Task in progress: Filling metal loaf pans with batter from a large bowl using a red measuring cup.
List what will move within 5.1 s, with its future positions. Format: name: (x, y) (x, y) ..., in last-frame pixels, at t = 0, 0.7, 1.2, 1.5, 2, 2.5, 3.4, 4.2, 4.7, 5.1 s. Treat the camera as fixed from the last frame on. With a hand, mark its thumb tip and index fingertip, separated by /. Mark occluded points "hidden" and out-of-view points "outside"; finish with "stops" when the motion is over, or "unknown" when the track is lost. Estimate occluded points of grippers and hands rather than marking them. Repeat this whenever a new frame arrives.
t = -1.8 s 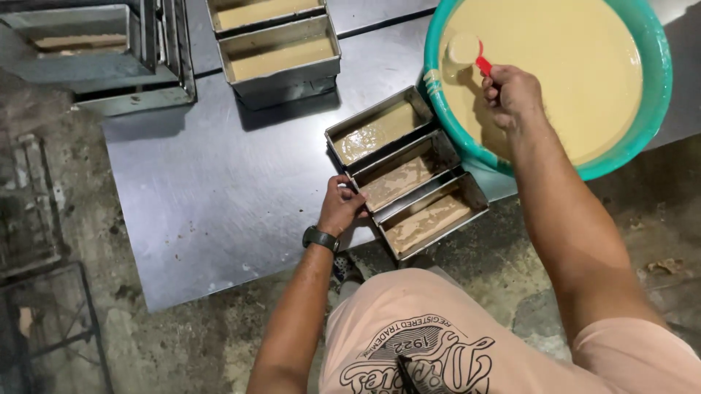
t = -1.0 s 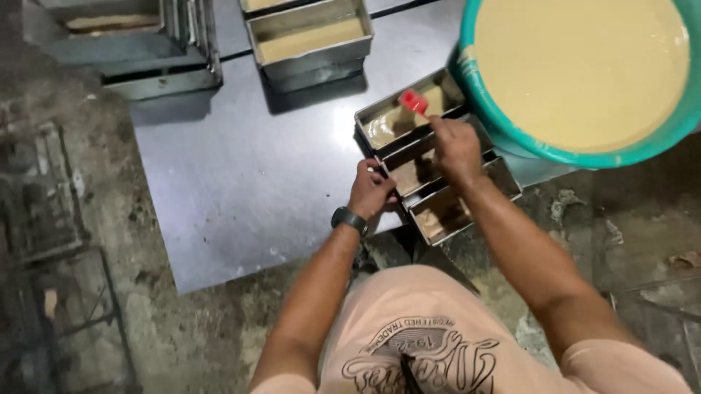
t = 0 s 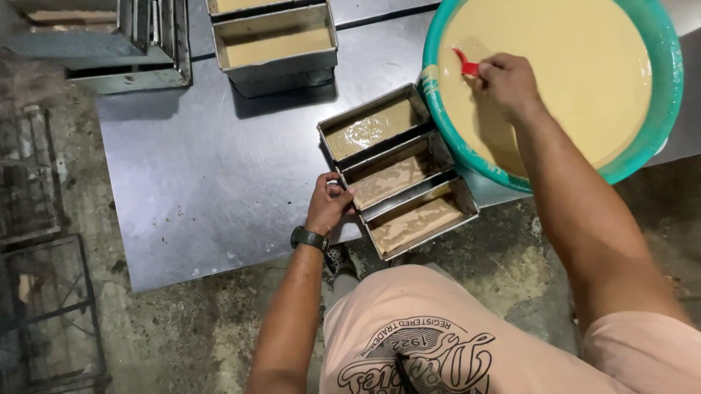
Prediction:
red measuring cup: (462, 65) (450, 62) (384, 123) (412, 102) (466, 68) (469, 78) (425, 137) (467, 76) (456, 92) (388, 155)
left hand: (352, 190)/(339, 176) (364, 189)/(349, 174) (362, 188)/(348, 174) (360, 187)/(349, 174) (343, 170)/(334, 159) (347, 166)/(335, 157) (362, 175)/(349, 170) (352, 173)/(339, 167) (358, 174)/(348, 166) (356, 177)/(346, 169)
right hand: (486, 66)/(480, 67) (471, 92)/(464, 94) (404, 158)/(399, 134) (439, 123)/(430, 124) (496, 81)/(489, 79) (503, 95)/(499, 99) (447, 159)/(442, 153) (498, 87)/(489, 91) (484, 122)/(475, 125) (420, 189)/(407, 169)

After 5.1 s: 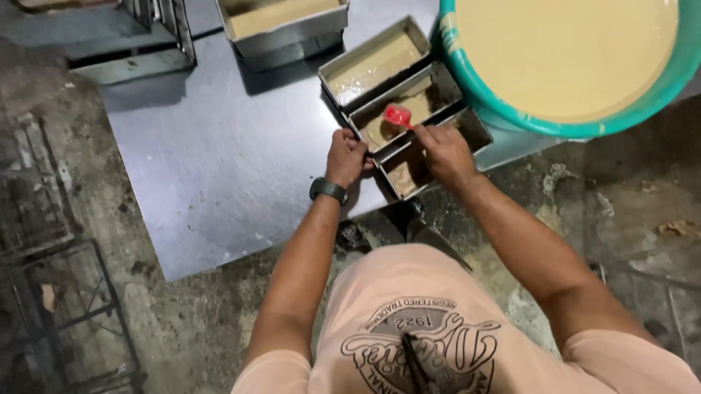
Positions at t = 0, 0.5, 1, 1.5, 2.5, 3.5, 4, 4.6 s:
red measuring cup: (399, 116) (480, 17) (472, 26) (473, 44) outside (405, 116) (431, 90) (483, 26)
left hand: (365, 144)/(354, 137) (352, 143)/(343, 136) (352, 142)/(344, 135) (366, 138)/(356, 133) (351, 142)/(342, 137) (365, 139)/(354, 133) (360, 140)/(350, 134) (356, 137)/(346, 132)
right hand: (433, 150)/(419, 129) (519, 39)/(507, 45) (511, 34)/(503, 37) (507, 68)/(493, 72) outside (443, 137)/(434, 115) (469, 105)/(460, 106) (510, 26)/(500, 28)

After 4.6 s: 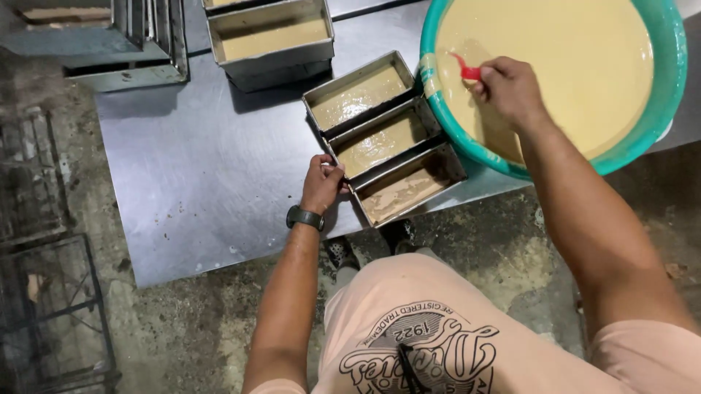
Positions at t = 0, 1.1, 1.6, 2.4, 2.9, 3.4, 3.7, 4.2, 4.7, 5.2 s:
red measuring cup: (461, 68) (386, 141) (463, 46) (471, 55) (402, 130) (455, 62) (455, 54) (471, 59) (384, 139) (424, 88)
right hand: (486, 69)/(477, 71) (415, 176)/(403, 155) (500, 64)/(488, 69) (503, 76)/(495, 75) (425, 164)/(417, 139) (490, 80)/(480, 85) (484, 63)/(476, 59) (506, 76)/(497, 76) (420, 169)/(409, 148) (464, 102)/(455, 104)

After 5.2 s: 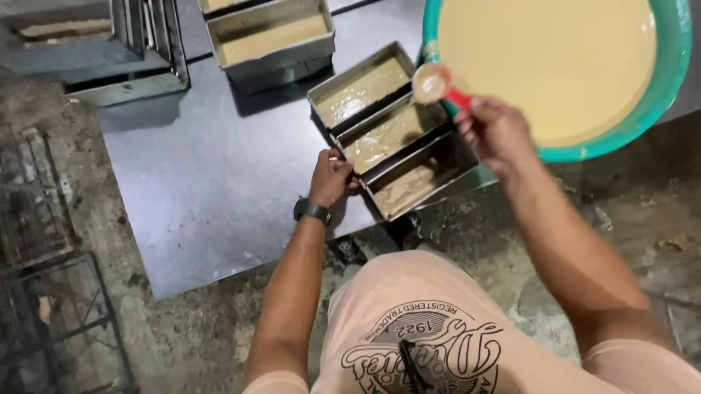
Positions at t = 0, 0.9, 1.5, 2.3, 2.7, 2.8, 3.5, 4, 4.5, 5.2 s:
red measuring cup: (436, 85) (471, 55) (407, 134) (544, 54) (633, 17) (632, 8) outside outside (443, 19) (457, 33)
left hand: (352, 160)/(342, 155) (356, 163)/(345, 159) (357, 166)/(347, 158) outside/(416, 14) (484, 27)/(419, 58) (495, 38)/(425, 63) (485, 142)/(448, 86) (305, 339)/(307, 344) (308, 320)/(314, 327) (287, 300)/(294, 314)
right hand: (478, 97)/(469, 100) (510, 70)/(502, 74) (432, 168)/(422, 146) (584, 77)/(571, 76) (661, 50)/(653, 45) (660, 44)/(654, 37) (627, 6)/(618, 5) outside (471, 29)/(470, 17) (483, 43)/(481, 52)

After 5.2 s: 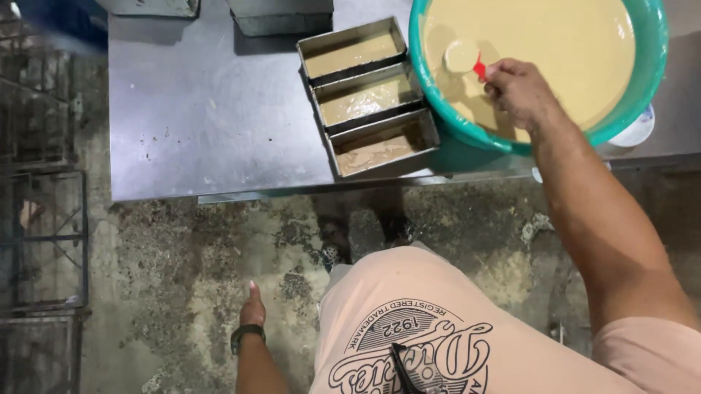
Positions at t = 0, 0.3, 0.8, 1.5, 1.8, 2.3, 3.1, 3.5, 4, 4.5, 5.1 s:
red measuring cup: (466, 59) (459, 92) (427, 147) (461, 25) (467, 60) (476, 77) (428, 142) (460, 28) (469, 68) (423, 124) (409, 148)
left hand: (253, 282)/(256, 300) (249, 275)/(251, 291) (251, 272)/(248, 286) (278, 275)/(282, 289) (281, 280)/(282, 295) (251, 260)/(250, 276) (272, 261)/(271, 271) (288, 286)/(289, 298) (264, 275)/(266, 289) (250, 263)/(249, 278) (265, 260)/(265, 270)
right hand: (488, 73)/(485, 81) (477, 115)/(477, 122) (441, 167)/(439, 161) (485, 39)/(484, 43) (485, 65)/(483, 66) (495, 99)/(491, 103) (455, 155)/(451, 160) (482, 46)/(482, 49) (493, 82)/(487, 86) (438, 150)/(433, 151) (437, 161)/(433, 163)

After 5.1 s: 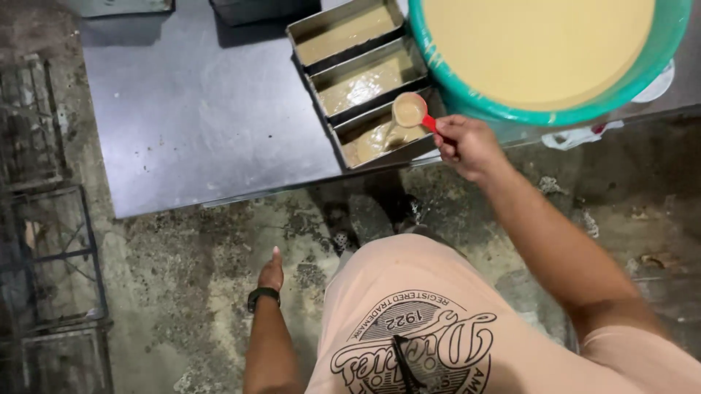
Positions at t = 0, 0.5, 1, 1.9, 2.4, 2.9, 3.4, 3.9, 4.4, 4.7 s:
red measuring cup: (413, 112) outside (458, 24) (397, 127) (447, 1) (444, 17) (455, 24) (412, 98) (443, 48) outside
left hand: (276, 247)/(277, 257) (299, 276)/(306, 290) (268, 255)/(272, 264) (262, 253)/(263, 265) (286, 256)/(289, 266) (285, 265)/(290, 279) (248, 254)/(250, 263) (253, 250)/(252, 273) (274, 253)/(276, 262) (287, 274)/(295, 288)
right hand: (443, 121)/(439, 124) (472, 0)/outside (488, 37)/(483, 41) (422, 149)/(413, 133) (479, 18)/(474, 28) (473, 23)/(469, 29) (478, 48)/(475, 51) (435, 143)/(429, 122) (479, 59)/(474, 68) (459, 1)/outside

